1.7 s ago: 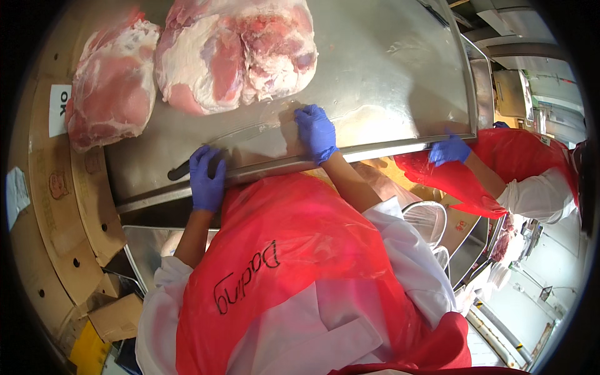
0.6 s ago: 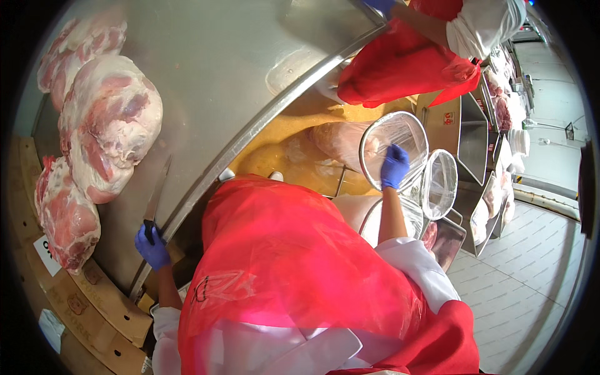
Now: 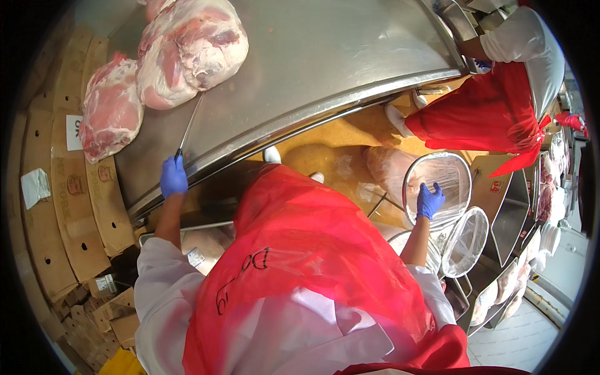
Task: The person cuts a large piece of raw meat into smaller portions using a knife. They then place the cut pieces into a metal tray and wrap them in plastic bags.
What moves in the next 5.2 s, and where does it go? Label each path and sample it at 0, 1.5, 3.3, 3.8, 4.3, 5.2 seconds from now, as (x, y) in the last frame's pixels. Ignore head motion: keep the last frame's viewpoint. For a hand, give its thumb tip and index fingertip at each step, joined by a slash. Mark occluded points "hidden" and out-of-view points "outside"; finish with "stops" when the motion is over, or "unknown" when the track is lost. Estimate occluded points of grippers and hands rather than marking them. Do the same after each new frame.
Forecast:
black-handled knife: (187, 135) (194, 148) (134, 162) stops
large trimmed piece of pork: (190, 52) (190, 52) (213, 58) (236, 83) (221, 130) (269, 330)
left hand: (179, 158)/(177, 157) (185, 183)/(177, 170) (180, 96)/(183, 87) (219, 138)/(219, 126) (243, 179)/(221, 189) (327, 373)/(313, 371)
right hand: (423, 184)/(436, 184) (345, 156)/(345, 147) unknown

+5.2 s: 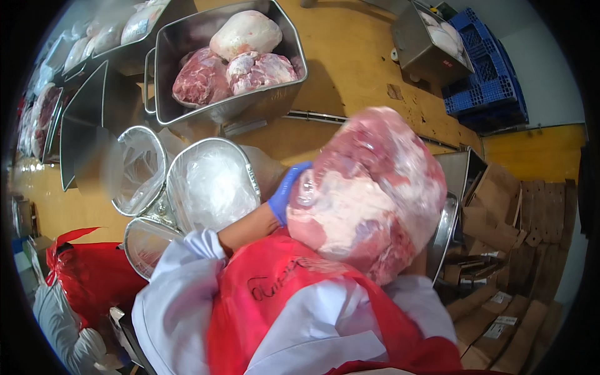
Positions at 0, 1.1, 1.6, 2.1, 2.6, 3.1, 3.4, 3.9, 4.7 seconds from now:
large trimmed piece of pork: (367, 195) (192, 73) (192, 73) (192, 73) (192, 73) hidden hidden hidden hidden
whole pork leg with skin: (405, 253) (405, 253) (405, 253) (405, 253) (405, 253) (405, 253) (405, 253) (405, 253) (408, 238)
clear plastic wrap: (411, 260) (411, 260) (411, 260) (411, 260) (411, 260) (411, 260) (411, 260) (411, 260) (408, 242)
left hand: (306, 169)/(326, 174) (239, 63)/(237, 76) (264, 156)/(251, 164) (268, 226)/(261, 225) (324, 292)/(324, 289) (353, 303)/(352, 300) (365, 284)/(363, 278) (358, 241)/(358, 235) (428, 220)/(423, 211)

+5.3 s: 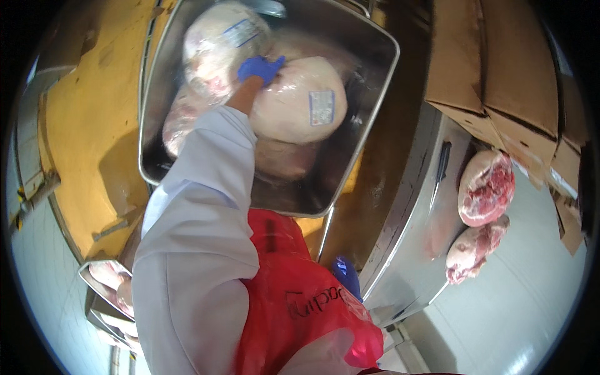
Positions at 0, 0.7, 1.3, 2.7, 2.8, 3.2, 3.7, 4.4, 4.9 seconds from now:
whole pork leg with skin: (298, 100) (294, 144) (295, 148) (287, 138) (288, 138) (290, 134) (288, 132) (344, 230) (394, 259)
clear plastic wrap: (304, 102) (298, 143) (301, 143) (275, 127) (274, 128) (276, 130) (277, 129) (294, 184) (391, 238)
left hand: (285, 59)/(265, 61) (286, 181)/(278, 172) (264, 129)/(264, 127) (241, 94)/(236, 97) (241, 92)/(236, 96) (241, 92)/(237, 96) (248, 98)/(246, 102) (236, 156)/(236, 128) (449, 246)/(453, 232)
right hand: (334, 264)/(339, 258) (339, 243)/(345, 232) (327, 252)/(334, 245) (317, 169)/(305, 162) (317, 165)/(305, 158) (315, 149)/(302, 143) (319, 152)/(309, 143) (339, 204)/(326, 189) (402, 291)/(405, 280)

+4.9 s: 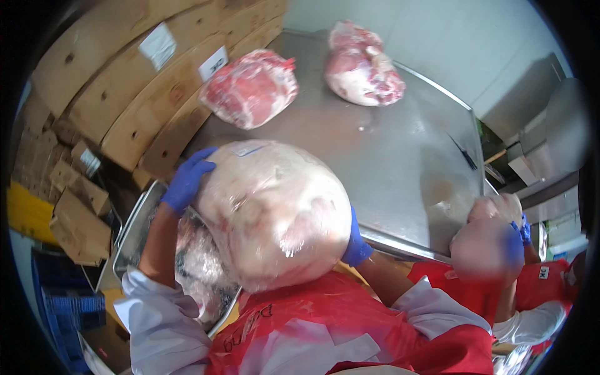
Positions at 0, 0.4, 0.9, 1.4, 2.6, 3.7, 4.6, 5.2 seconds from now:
whole pork leg with skin: (274, 214) (365, 157) (401, 132) (407, 130) (412, 139) (414, 146) (411, 144) (422, 137)
clear plastic wrap: (274, 208) (366, 154) (401, 128) (403, 127) (402, 134) (405, 131) (403, 137) (416, 141)
left hand: (208, 165)/(214, 155) (351, 107)/(339, 103) (393, 113)/(380, 97) (391, 126)/(386, 119) (377, 146)/(368, 144) (377, 132)/(371, 136) (375, 139)/(370, 134) (402, 151)/(402, 160)
right hand: (329, 203)/(317, 196) (387, 192)/(374, 186) (396, 162)/(402, 168) (394, 166)/(392, 178) (401, 226)/(403, 230) (402, 209)/(399, 208) (423, 188)/(422, 184) (400, 164)/(413, 146)

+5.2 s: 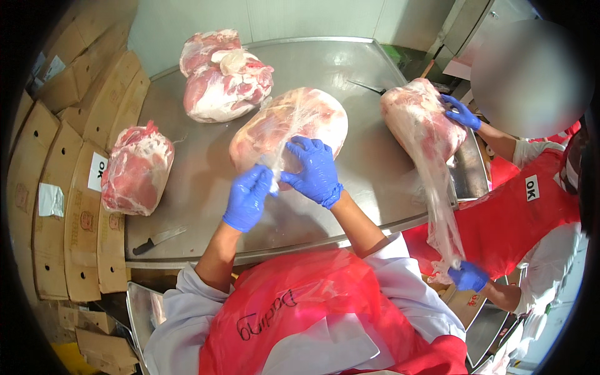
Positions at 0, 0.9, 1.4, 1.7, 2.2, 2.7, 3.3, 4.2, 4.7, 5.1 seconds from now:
whole pork leg with skin: (291, 131) (298, 138) (299, 142) (291, 141) (284, 174) (270, 163) (264, 168) (271, 169) (254, 171) (257, 168)
clear plastic wrap: (286, 141) (287, 123) (290, 134) (283, 151) (286, 196) (243, 156) (241, 164) (252, 162) (253, 137) (273, 156)
left hand: (266, 171)/(274, 178) (253, 133)/(251, 126) (268, 148)/(261, 154) (277, 185)/(260, 188) (285, 258)/(281, 253) (211, 174)/(196, 181) (219, 106)/(210, 86) (223, 181)/(218, 173) (227, 129)/(222, 128) (267, 220)/(273, 205)
right hand: (284, 176)/(291, 145) (262, 164)/(266, 153) (274, 171)/(276, 183) (270, 202)/(270, 214) (316, 241)/(311, 248) (239, 238)/(247, 234) (254, 238)/(262, 238) (245, 248)/(255, 245) (285, 144)/(293, 125) (299, 124)/(302, 122)

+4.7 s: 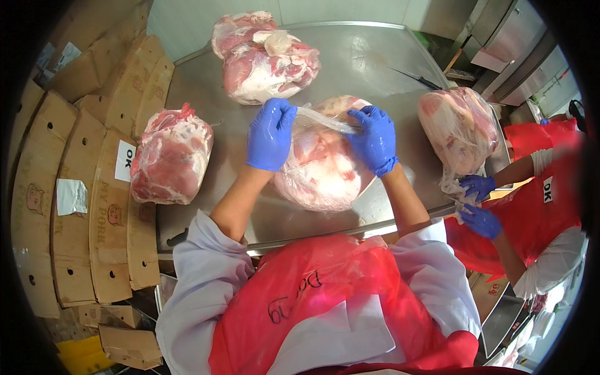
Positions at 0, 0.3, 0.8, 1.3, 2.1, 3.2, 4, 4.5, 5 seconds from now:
whole pork leg with skin: (321, 157) (319, 154) (322, 156) (325, 154) (324, 151) (323, 155) (324, 154) (328, 152) (341, 158)
clear plastic wrap: (319, 122) (337, 141) (317, 159) (309, 132) (324, 122) (360, 140) (352, 123) (323, 121) (302, 155)
left hand: (294, 113)/(288, 112) (333, 207)/(339, 191) (273, 237)/(269, 234) (257, 139)/(255, 138) (310, 76)/(311, 83) (363, 137)/(369, 135) (328, 114)/(331, 107) (282, 129)/(283, 133) (266, 181)/(263, 177)
right hand: (347, 130)/(355, 111) (360, 110)/(361, 108) (365, 116)/(370, 117) (372, 129)/(382, 141) (365, 134)/(372, 148) (375, 149)/(375, 143) (373, 146)/(377, 133) (381, 115)/(385, 108) (352, 104)/(342, 91)

